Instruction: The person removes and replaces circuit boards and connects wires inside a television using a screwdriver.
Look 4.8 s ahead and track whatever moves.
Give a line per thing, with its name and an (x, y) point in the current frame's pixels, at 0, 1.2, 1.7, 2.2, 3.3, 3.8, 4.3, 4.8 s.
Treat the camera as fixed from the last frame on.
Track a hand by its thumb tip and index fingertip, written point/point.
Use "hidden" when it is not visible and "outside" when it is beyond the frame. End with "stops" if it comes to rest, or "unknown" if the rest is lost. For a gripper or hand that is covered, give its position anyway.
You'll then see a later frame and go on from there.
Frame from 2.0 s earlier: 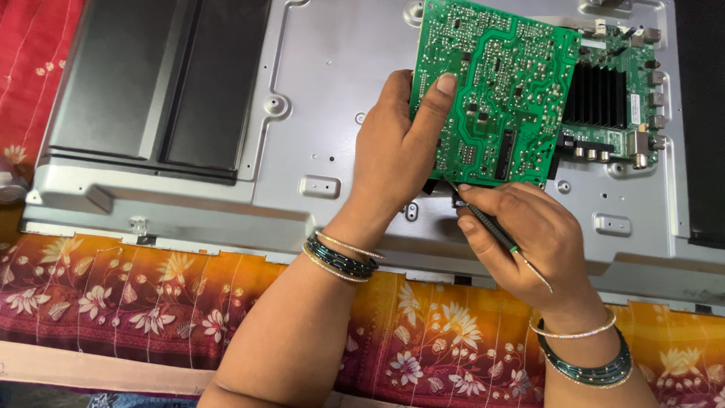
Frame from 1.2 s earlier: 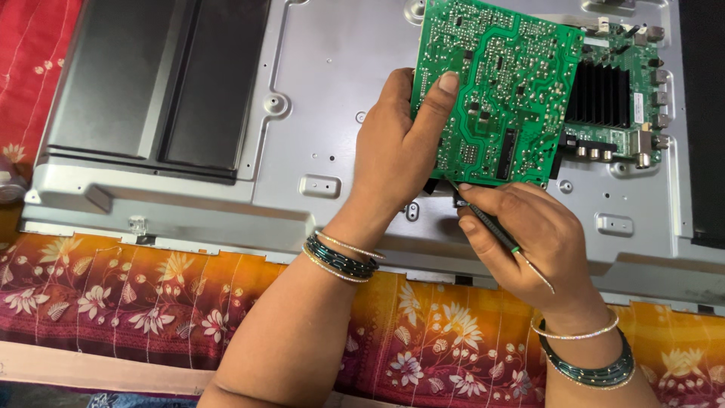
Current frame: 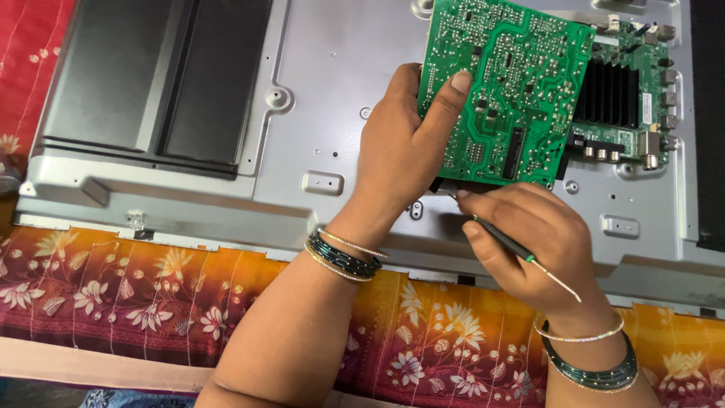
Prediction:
green and black metal pry tool: (512, 245) (530, 216) (524, 213) (511, 214) (501, 210) (508, 213) (497, 207) (492, 206)
left hand: (463, 76)/(439, 90) (451, 71)/(439, 93) stops
right hand: (465, 220)/(469, 205) (502, 198)/(505, 188) (524, 208)/(509, 182) (501, 210)/(494, 192) (492, 212)/(489, 192) (498, 210)/(498, 195) (488, 210)/(487, 186) (480, 216)/(480, 183)

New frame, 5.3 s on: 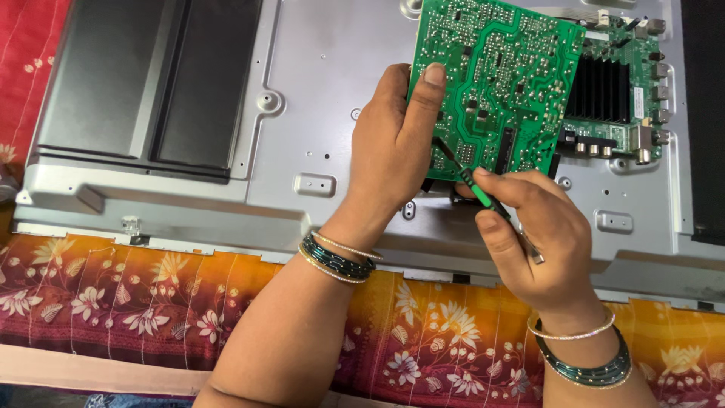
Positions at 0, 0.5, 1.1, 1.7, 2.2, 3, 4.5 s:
green and black metal pry tool: (487, 201) (483, 196) (483, 194) (483, 195) (482, 195) (477, 195) (487, 181)
right hand: (474, 209)/(479, 178) (468, 207)/(475, 174) (468, 205)/(480, 174) (462, 210)/(476, 176) (463, 209)/(480, 175) (456, 212)/(472, 174) (470, 196)/(487, 162)

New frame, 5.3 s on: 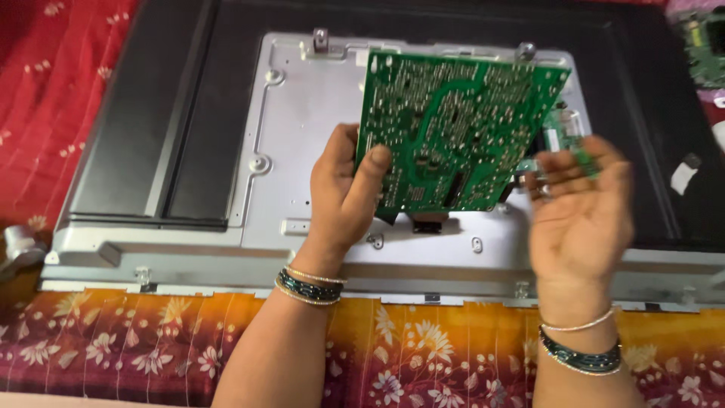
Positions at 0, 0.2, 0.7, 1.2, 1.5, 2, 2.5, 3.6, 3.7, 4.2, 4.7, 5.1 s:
power supply circuit board: (453, 130) (471, 146) (502, 167) (443, 216) (450, 167) (319, 120) (270, 124) (259, 114) (269, 117) (305, 116) stops
green and black metal pry tool: (583, 161) (559, 170) (610, 169) (563, 236) (622, 170) (639, 159) outside hidden hidden hidden hidden hidden
left hand: (383, 149)/(381, 139) (402, 164)/(389, 150) (396, 158)/(400, 139) (350, 138)/(394, 134) (355, 151)/(381, 115) (251, 143)/(261, 108) (212, 149)/(216, 113) (196, 129)/(196, 104) (206, 128)/(208, 103) (243, 119)/(248, 99) (255, 117)/(248, 94) (256, 114)/(246, 97)
right hand: (630, 166)/(593, 148) (601, 169)/(559, 145) (569, 201)/(577, 178) (505, 237)/(517, 239) (540, 189)/(576, 166) (586, 174)/(616, 151) outside (379, 137)/(373, 102) (383, 141)/(382, 108) (415, 139)/(418, 122) (389, 145)/(398, 121) (375, 154)/(380, 140)

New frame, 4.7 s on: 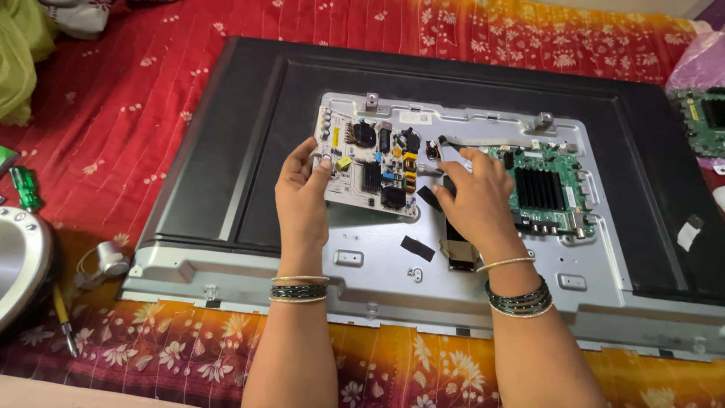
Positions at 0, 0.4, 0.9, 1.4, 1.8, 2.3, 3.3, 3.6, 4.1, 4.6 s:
power supply circuit board: (368, 162) (367, 163) (369, 152) (389, 188) (402, 205) (407, 131) (368, 159) (374, 163) stops
left hand: (325, 161)/(318, 141) (326, 158)/(317, 144) (311, 156)/(304, 140) (325, 160)/(325, 142) (327, 153)/(338, 140) (355, 163)/(357, 143) (335, 152)/(319, 148) (343, 153)/(321, 146) (345, 159)/(326, 150) (330, 170)/(317, 157)
right hand: (434, 189)/(441, 168) (422, 197)/(426, 184) (420, 186)/(418, 170) (460, 172)/(435, 166) (449, 177)/(427, 164) (421, 174)/(436, 143) (414, 195)/(424, 168) (414, 197)/(429, 178) (412, 201)/(426, 187) (439, 196)/(439, 180)

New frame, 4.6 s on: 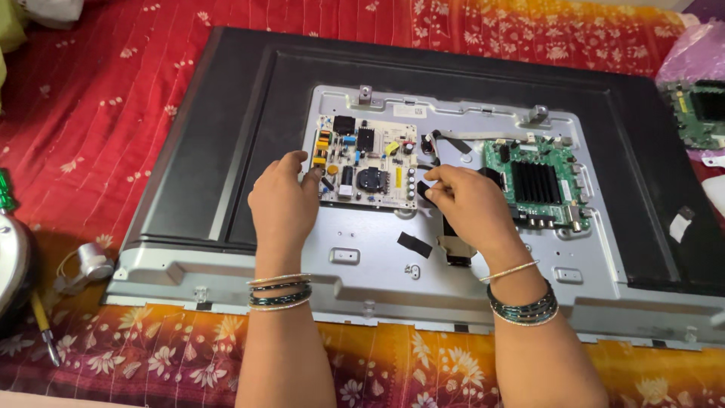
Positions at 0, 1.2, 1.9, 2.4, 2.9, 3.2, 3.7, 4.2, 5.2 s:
long yellow screwdriver with green handle: (31, 283) (31, 283) (31, 283) (7, 271) (35, 252) (55, 130) (554, 141) (601, 170) (526, 161)
left hand: (317, 170)/(304, 157) (323, 180)/(308, 176) (153, 233)/(152, 237) (35, 311)/(30, 313) (44, 278)/(58, 284) (108, 220)/(128, 203) (427, 211)/(428, 199) (444, 223)/(446, 212) (405, 198)/(399, 193)
right hand: (429, 193)/(428, 177) (401, 216)/(400, 192) (412, 208)/(419, 185) (426, 204)/(433, 185) (426, 202)/(434, 181) (421, 199)/(425, 179) (467, 193)/(458, 176) (454, 211)/(447, 189) (432, 239)/(443, 241)

